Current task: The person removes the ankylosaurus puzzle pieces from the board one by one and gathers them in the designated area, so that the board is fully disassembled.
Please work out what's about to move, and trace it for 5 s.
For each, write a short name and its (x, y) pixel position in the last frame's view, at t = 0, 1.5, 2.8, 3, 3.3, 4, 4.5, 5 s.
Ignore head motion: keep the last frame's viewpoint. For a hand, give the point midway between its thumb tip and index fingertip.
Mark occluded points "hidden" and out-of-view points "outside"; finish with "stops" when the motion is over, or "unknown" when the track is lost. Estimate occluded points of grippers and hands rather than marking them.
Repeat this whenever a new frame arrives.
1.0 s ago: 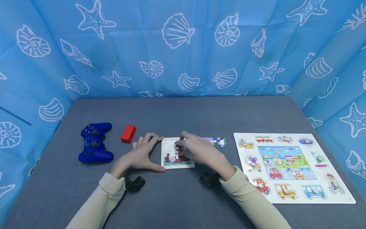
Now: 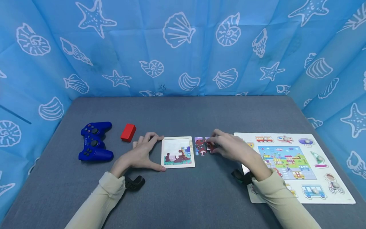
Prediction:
right hand: (212, 147) (211, 152) (186, 155) (186, 155) (186, 154) (188, 153) (188, 152) (191, 149)

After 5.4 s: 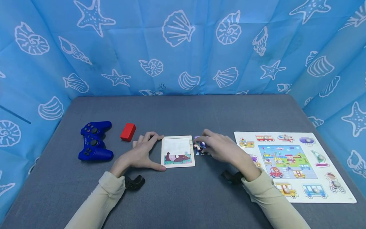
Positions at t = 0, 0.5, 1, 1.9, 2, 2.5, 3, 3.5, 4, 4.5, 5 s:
blue and brown edge puzzle piece: (201, 146) (218, 147) (222, 151) stops
right hand: (202, 146) (220, 149) (224, 151) (214, 146) (210, 145) (182, 151) (172, 157) (171, 164) (171, 163) (171, 163) (169, 160)

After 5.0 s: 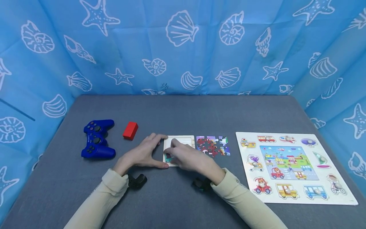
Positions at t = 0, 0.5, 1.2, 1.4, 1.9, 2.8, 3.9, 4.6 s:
green, maroon and white corner puzzle piece: (170, 158) (179, 154) (197, 156) (199, 158) (204, 163) stops
right hand: (170, 159) (180, 154) (199, 158) (202, 160) (205, 165) (199, 163) (182, 163) (181, 162)

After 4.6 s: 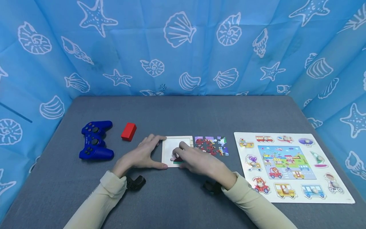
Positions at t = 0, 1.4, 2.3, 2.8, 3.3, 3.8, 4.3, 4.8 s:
maroon and green edge puzzle piece: (178, 158) (193, 156) (215, 161) (214, 163) hidden hidden hidden hidden
right hand: (180, 162) (196, 158) (215, 162) (214, 163) (200, 160) (188, 162) stops

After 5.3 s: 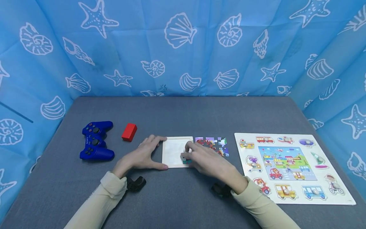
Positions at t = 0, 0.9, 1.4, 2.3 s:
teal corner puzzle piece: (186, 159) (203, 155) (221, 157) (226, 162)
right hand: (189, 164) (203, 157) (222, 160) (226, 164)

